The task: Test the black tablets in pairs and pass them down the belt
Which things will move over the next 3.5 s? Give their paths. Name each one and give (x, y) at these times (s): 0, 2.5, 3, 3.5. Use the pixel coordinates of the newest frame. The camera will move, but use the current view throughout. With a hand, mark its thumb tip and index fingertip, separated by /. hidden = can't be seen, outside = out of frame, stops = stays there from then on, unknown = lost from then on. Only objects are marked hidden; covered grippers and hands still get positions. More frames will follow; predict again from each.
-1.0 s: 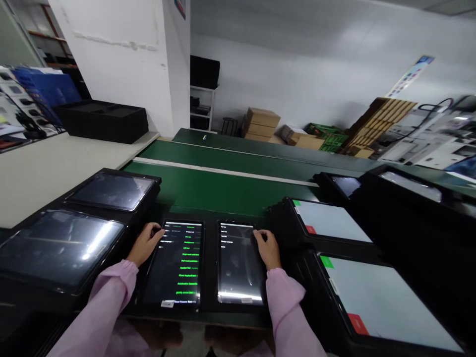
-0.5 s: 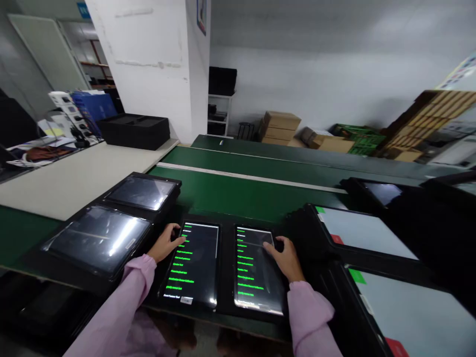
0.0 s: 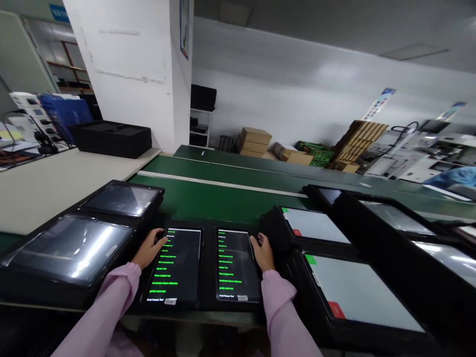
black tray holding two tablets: (208, 267) (335, 244) (329, 240) (329, 240)
left hand: (167, 236)/(165, 231) (280, 189)/(281, 191) (236, 238)/(236, 239) unknown

